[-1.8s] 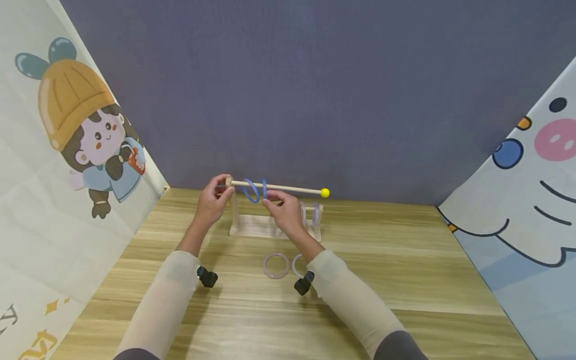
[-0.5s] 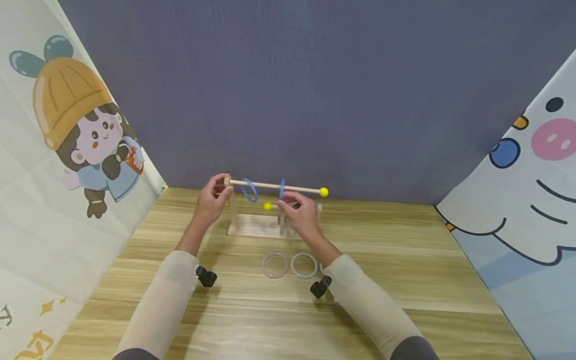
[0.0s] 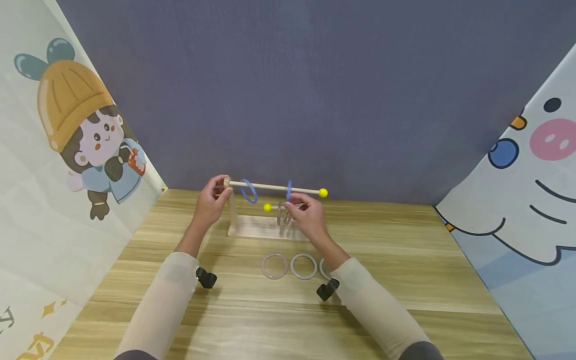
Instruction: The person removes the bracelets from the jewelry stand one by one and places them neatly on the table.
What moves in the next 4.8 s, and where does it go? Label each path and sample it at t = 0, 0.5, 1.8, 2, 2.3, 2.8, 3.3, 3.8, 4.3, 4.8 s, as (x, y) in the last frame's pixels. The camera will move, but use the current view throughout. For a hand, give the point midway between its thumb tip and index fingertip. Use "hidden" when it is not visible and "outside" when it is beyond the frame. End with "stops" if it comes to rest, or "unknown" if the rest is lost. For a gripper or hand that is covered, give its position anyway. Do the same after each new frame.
dark blue bracelet: (289, 191) (299, 192) (324, 193) (328, 195) (334, 201) (337, 217) (342, 237) (348, 252) (357, 267) (360, 269)
right hand: (288, 201) (297, 201) (323, 203) (327, 206) (334, 213) (342, 230) (348, 251) (357, 266) (366, 282) (370, 286)

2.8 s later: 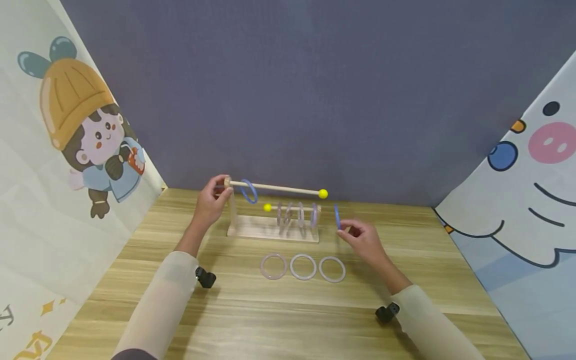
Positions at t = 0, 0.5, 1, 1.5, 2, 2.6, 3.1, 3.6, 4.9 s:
dark blue bracelet: (337, 218) (342, 237) (348, 253) (356, 268) (359, 270) stops
right hand: (342, 231) (348, 251) (356, 267) (366, 283) (370, 287) (371, 288) (367, 280) (354, 259) (308, 227)

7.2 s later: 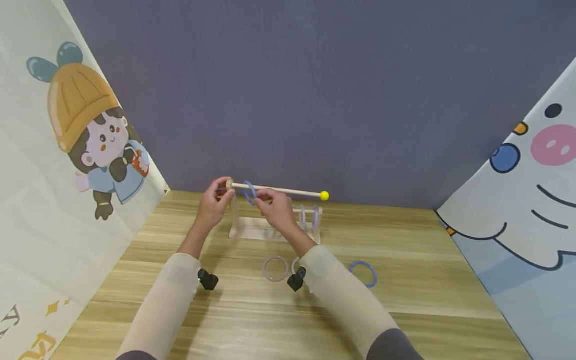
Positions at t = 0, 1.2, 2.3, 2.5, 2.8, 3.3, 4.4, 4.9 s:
light blue bracelet: (251, 193) (265, 191) (290, 191) (296, 192) (306, 191) (319, 193) (334, 197) (343, 212)
right hand: (255, 199) (265, 200) (289, 202) (295, 203) (305, 202) (319, 202) (335, 208) (346, 223)

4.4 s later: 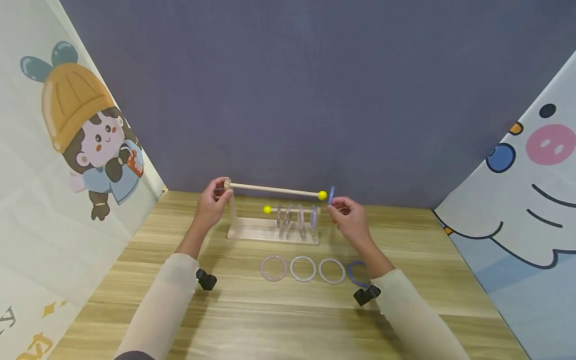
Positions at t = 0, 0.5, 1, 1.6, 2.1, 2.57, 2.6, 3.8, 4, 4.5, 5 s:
light blue bracelet: (331, 197) (340, 211) (353, 225) (365, 243) (377, 257) (384, 270) (384, 270) (389, 277) stops
right hand: (332, 208) (344, 223) (357, 236) (371, 253) (383, 267) (388, 281) (388, 282) (387, 282) (381, 271) (361, 249) (340, 236)

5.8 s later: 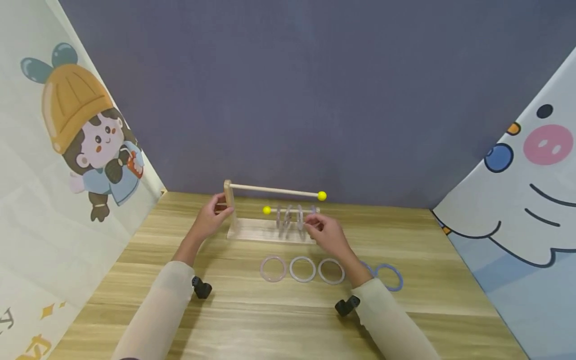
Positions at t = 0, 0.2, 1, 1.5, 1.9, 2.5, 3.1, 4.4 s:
grayish mauve bracelet: (278, 218) (278, 218) (278, 218) (278, 218) (278, 217) (276, 218) (275, 217) (262, 216)
right hand: (307, 225) (299, 222) (284, 219) (279, 222) (277, 221) (277, 221) (276, 221) (260, 220)

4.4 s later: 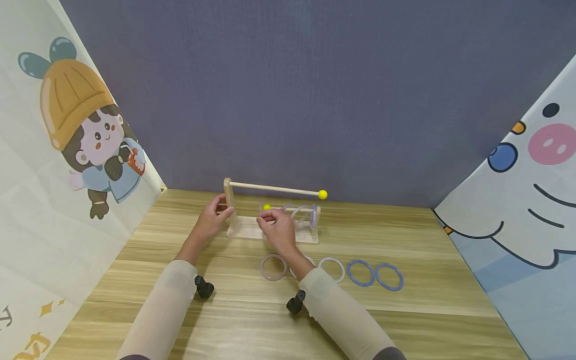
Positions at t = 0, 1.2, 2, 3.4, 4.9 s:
grayish mauve bracelet: (262, 215) (262, 241) (265, 284) (274, 303) (274, 303)
right hand: (260, 219) (268, 254) (276, 297) (285, 321) (278, 233)

